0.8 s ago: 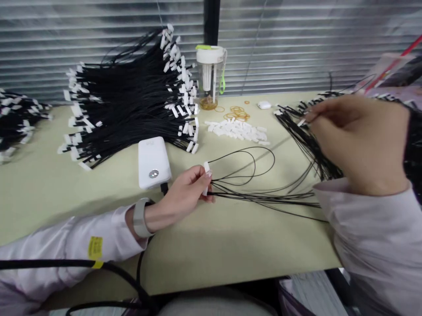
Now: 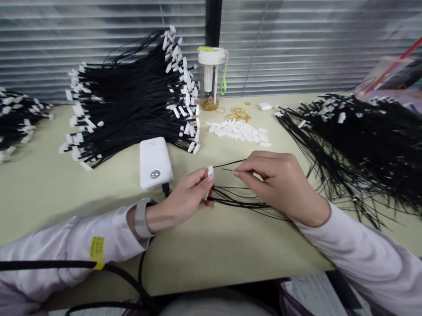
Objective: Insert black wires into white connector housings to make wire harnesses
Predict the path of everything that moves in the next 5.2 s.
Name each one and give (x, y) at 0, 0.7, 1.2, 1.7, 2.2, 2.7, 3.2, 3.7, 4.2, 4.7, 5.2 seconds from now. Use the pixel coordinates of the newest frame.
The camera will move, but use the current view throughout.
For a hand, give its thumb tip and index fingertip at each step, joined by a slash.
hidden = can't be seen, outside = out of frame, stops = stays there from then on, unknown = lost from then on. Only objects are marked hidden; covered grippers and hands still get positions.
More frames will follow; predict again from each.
black wire harness with white connector housings: (228, 191) (228, 200) (220, 186) (219, 187) (234, 185) (236, 186) (232, 191) (231, 192) (229, 194) (231, 201) (230, 176)
left hand: (216, 176)/(213, 189) (219, 184)/(215, 195) (214, 173)/(208, 186) (215, 174)/(210, 187) (214, 174)/(210, 185) (215, 175)/(211, 186) (217, 177)/(212, 189) (218, 178)/(213, 190) (218, 180)/(212, 191) (222, 187)/(216, 199) (209, 168)/(205, 179)
right hand: (241, 173)/(237, 178) (231, 179)/(227, 181) (226, 192)/(230, 193) (226, 188)/(234, 196) (269, 140)/(266, 139) (342, 101)/(344, 78) (245, 186)/(241, 144) (242, 170)/(242, 176) (241, 171)/(240, 179) (233, 178)/(232, 185) (257, 156)/(265, 166)

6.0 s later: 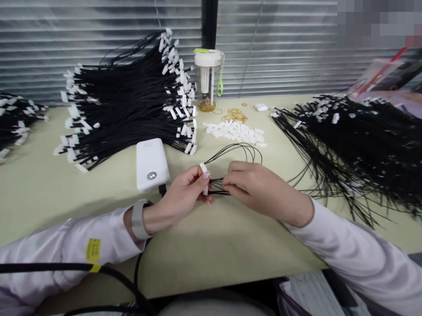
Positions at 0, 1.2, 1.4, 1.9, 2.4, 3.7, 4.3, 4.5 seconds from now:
black wire harness with white connector housings: (218, 182) (225, 190) (226, 190) (226, 198) (225, 200) (223, 206) (224, 206) (223, 201)
left hand: (212, 175)/(207, 185) (209, 175)/(209, 187) (209, 175)/(209, 187) (213, 176)/(211, 190) (213, 180)/(211, 193) (215, 182)/(211, 192) (214, 181)/(212, 192) (213, 175)/(211, 187)
right hand: (230, 184)/(227, 191) (239, 171)/(238, 175) (238, 173)/(236, 176) (232, 173)/(230, 175) (229, 178)/(233, 182) (227, 183)/(232, 187) (222, 182)/(228, 187) (226, 175)/(224, 175)

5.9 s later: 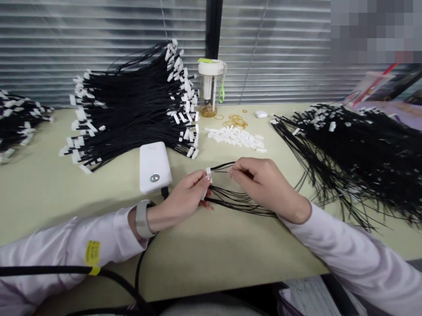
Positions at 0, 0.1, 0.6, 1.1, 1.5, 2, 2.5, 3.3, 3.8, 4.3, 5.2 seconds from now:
black wire harness with white connector housings: (228, 192) (227, 192) (228, 194) (229, 199) (228, 204) (217, 186) (217, 184) (216, 184) (230, 185) (228, 190) (226, 194)
left hand: (214, 176)/(211, 188) (214, 176)/(211, 188) (215, 178)/(212, 189) (217, 181)/(214, 192) (218, 185)/(216, 196) (213, 176)/(210, 189) (211, 175)/(207, 187) (211, 176)/(207, 188) (207, 173)/(206, 185) (208, 175)/(209, 187) (209, 174)/(209, 186)
right hand: (233, 171)/(237, 181) (234, 171)/(239, 182) (234, 172)/(239, 182) (231, 175)/(233, 184) (227, 179)/(226, 185) (221, 195)/(225, 200) (224, 196)/(223, 201) (223, 194)/(226, 200) (290, 133)/(285, 125) (234, 172)/(232, 174) (235, 178)/(231, 181)

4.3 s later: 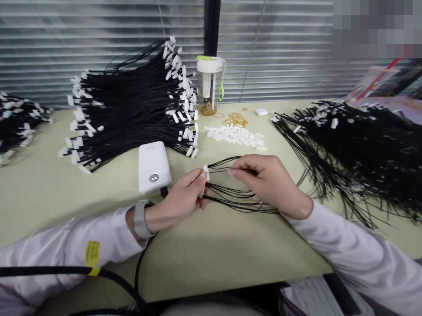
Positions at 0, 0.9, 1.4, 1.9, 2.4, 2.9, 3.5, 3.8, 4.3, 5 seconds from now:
black wire harness with white connector housings: (228, 190) (226, 194) (225, 196) (224, 196) (224, 191) (225, 176) (217, 179) (217, 179) (217, 181) (230, 185)
right hand: (234, 171)/(232, 173) (234, 177)/(231, 180) (232, 179)/(225, 182) (224, 180)/(222, 182) (229, 174)/(227, 169) (245, 191)/(259, 204) (222, 191)/(222, 194) (220, 194)/(220, 197) (219, 195)/(219, 202) (291, 133)/(286, 123)

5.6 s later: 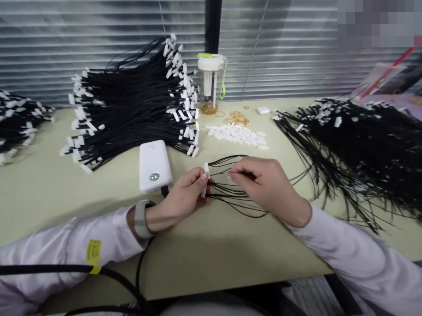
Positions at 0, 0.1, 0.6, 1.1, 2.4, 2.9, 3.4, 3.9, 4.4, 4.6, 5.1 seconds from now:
black wire harness with white connector housings: (226, 188) (224, 189) (225, 190) (226, 191) (227, 174) (225, 175) (220, 175) (221, 175) (232, 181) (227, 185) (223, 186)
left hand: (211, 174)/(211, 184) (211, 174)/(209, 186) (213, 175)/(209, 188) (214, 179)/(211, 191) (203, 166)/(203, 175) (206, 170)/(207, 179) (207, 171)/(206, 181) (206, 169)/(204, 179) (209, 171)/(209, 179) stops
right hand: (232, 174)/(231, 180) (229, 177)/(227, 184) (227, 180)/(228, 189) (225, 180)/(233, 192) (266, 200)/(276, 208) (230, 189)/(236, 199) (227, 187)/(232, 193) (238, 174)/(242, 181) (279, 136)/(277, 120) (237, 171)/(232, 172) (235, 177)/(231, 182)

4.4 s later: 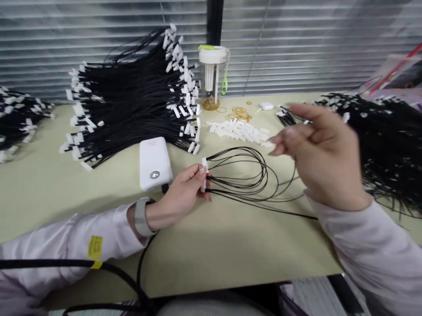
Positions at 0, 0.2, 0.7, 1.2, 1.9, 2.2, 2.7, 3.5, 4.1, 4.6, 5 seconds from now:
black wire harness with white connector housings: (234, 180) (228, 184) (225, 186) (225, 186) (224, 192) (224, 195) (223, 193) (222, 177) (218, 177) stops
left hand: (210, 170)/(210, 178) (210, 170)/(212, 179) (211, 171)/(212, 178) (210, 171)/(212, 180) (213, 174)/(212, 187) (216, 177)/(214, 190) (214, 175)/(213, 187) (209, 169)/(205, 179) (211, 171)/(207, 182) stops
right hand: (285, 134)/(283, 117) (239, 171)/(234, 171) (237, 176)/(233, 181) (236, 178)/(234, 183) (229, 181)/(227, 185) (228, 183)/(229, 188) (227, 177)/(228, 178) (234, 196)/(239, 204) (226, 199)/(224, 205) (224, 197)/(229, 201) (229, 190)/(233, 195)

